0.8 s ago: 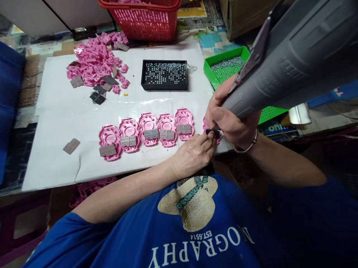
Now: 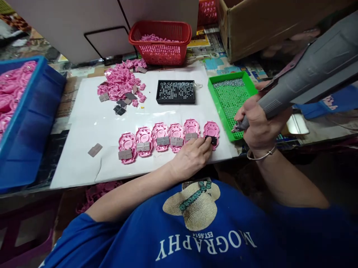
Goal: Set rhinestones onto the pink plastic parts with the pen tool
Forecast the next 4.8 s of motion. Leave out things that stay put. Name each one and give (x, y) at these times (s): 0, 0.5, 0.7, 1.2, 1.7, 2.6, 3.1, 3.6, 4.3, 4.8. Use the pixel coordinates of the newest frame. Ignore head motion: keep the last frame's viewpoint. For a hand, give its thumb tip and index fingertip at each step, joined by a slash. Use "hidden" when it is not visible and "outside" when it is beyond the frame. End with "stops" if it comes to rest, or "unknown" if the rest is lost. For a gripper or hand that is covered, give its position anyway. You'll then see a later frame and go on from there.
gray electric screwdriver pen tool: (302, 78) (300, 85) (300, 85) outside (350, 42) (306, 78) hidden hidden (245, 89) (240, 85)
pink plastic shell with gray plate: (191, 130) (193, 131) (195, 132) (200, 129) (201, 129) (195, 131) stops
left hand: (208, 152)/(210, 147) (193, 142)/(195, 138) (193, 142)/(197, 138) (193, 141)/(199, 138) (193, 140)/(199, 137) (191, 142)/(196, 137) stops
right hand: (242, 101)/(255, 90) (254, 97)/(264, 79) (260, 92)/(270, 75) (298, 66)/(315, 56) (283, 71)/(291, 60) (293, 73)/(319, 50) unknown

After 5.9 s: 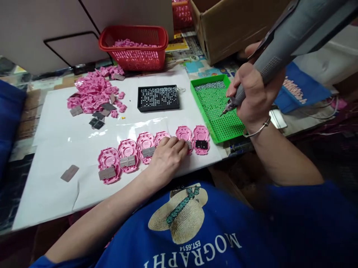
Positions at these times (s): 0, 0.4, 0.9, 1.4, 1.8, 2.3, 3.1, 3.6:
gray electric screwdriver pen tool: (282, 46) (273, 48) (269, 53) (268, 53) (267, 55) (268, 55) (278, 62) (223, 118)
left hand: (183, 150)/(186, 148) (184, 149)/(188, 146) (183, 149)/(188, 145) (184, 149)/(188, 146) (184, 149)/(188, 146) (184, 149)/(189, 147) (179, 148)/(185, 145) (177, 146)/(186, 136)
right hand: (239, 67)/(249, 53) (224, 87)/(228, 75) (219, 94)/(224, 83) (217, 94)/(223, 83) (216, 94)/(222, 86) (218, 94)/(221, 83) (228, 85)/(233, 69) (205, 124)/(209, 102)

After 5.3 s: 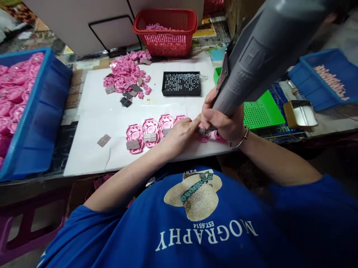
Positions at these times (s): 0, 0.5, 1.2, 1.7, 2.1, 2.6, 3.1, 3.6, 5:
gray electric screwdriver pen tool: (258, 56) outside (314, 29) outside (275, 61) (239, 80) (245, 71) (339, 18) (321, 21)
pink plastic shell with gray plate: (204, 132) (205, 125) stops
left hand: (195, 130)/(204, 120) (201, 137)/(206, 131) (205, 139)/(211, 133) (204, 138)/(210, 133) (208, 154)/(213, 146) (207, 154)/(212, 146) (208, 154)/(212, 145) stops
right hand: (200, 115)/(203, 104) (286, 48)/(291, 39) (252, 69)/(255, 63) (273, 47)/(277, 37) (229, 85)/(236, 62) (201, 107)/(208, 88) (198, 114)/(199, 97) (273, 47)/(280, 34) (251, 68)/(257, 60)

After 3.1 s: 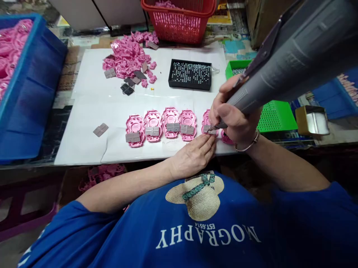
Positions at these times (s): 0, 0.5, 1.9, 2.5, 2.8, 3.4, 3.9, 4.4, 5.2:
gray electric screwdriver pen tool: (285, 63) outside outside outside outside (278, 60) (268, 61) (276, 49) (278, 69)
left hand: (213, 155)/(217, 145) (216, 154)/(219, 146) (215, 153)/(220, 146) (215, 153)/(220, 146) (216, 154)/(221, 147) (215, 153)/(219, 145) (215, 153)/(219, 145) (217, 154)/(219, 142) (208, 147)/(215, 140)
right hand: (215, 111)/(216, 91) (324, 36)/(329, 22) (281, 62)/(286, 54) (276, 62)/(281, 54) (307, 39)/(323, 19) (220, 88)/(228, 65) (213, 96)/(221, 72) (214, 94)/(219, 72) (234, 86)/(241, 63)

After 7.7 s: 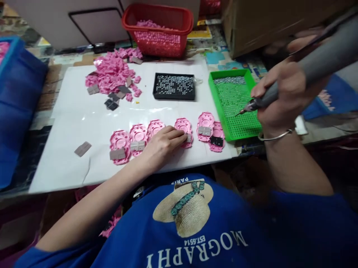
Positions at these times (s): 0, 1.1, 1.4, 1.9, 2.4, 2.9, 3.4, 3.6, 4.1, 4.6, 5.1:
gray electric screwdriver pen tool: (310, 69) (309, 31) (280, 63) (269, 76) (275, 70) (292, 50) (281, 63) (280, 63) (279, 67) (307, 44) (311, 61)
pink plastic shell with gray plate: (184, 132) (195, 130) (188, 132) (186, 132) (188, 130) (194, 128) stops
left hand: (186, 142)/(189, 138) (186, 142)/(192, 138) (182, 142)/(187, 138) (185, 141)/(189, 138) (184, 142)/(189, 139) (183, 141)/(190, 137) (184, 139)/(189, 132) (175, 139)/(192, 137) (182, 134)/(187, 132) (184, 142)/(192, 136) (185, 141)/(191, 137)
right hand: (287, 67)/(294, 48) (245, 74)/(252, 64) (246, 81)/(252, 64) (246, 79)/(252, 63) (246, 80)/(251, 64) (246, 77)/(249, 65) (246, 81)/(252, 66) (246, 80)/(251, 66) (247, 80)/(253, 65) (247, 74)/(257, 60) (268, 65)/(279, 47)

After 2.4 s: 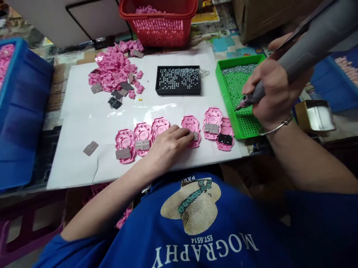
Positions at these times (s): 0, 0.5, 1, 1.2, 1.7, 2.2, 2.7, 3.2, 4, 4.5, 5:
gray electric screwdriver pen tool: (302, 54) (329, 24) (311, 43) (309, 43) (308, 49) (353, 13) outside (305, 66) (250, 96) (237, 99) (240, 100)
left hand: (189, 141)/(193, 138) (187, 141)/(195, 136) (188, 139)/(193, 131) (179, 139)/(197, 136) (185, 134)/(191, 131) (188, 142)/(196, 135) (189, 141)/(195, 136) (191, 140)/(195, 135) (192, 145)/(193, 141) (192, 147)/(194, 143) (195, 145)/(195, 139)
right hand: (262, 69)/(268, 48) (262, 66)/(265, 50) (261, 71)/(268, 51) (262, 69)/(267, 52) (263, 69)/(271, 50) (263, 62)/(275, 43) (294, 47)/(311, 20) (279, 71)/(296, 26) (212, 109)/(221, 81) (204, 116)/(208, 86) (204, 117)/(210, 88)

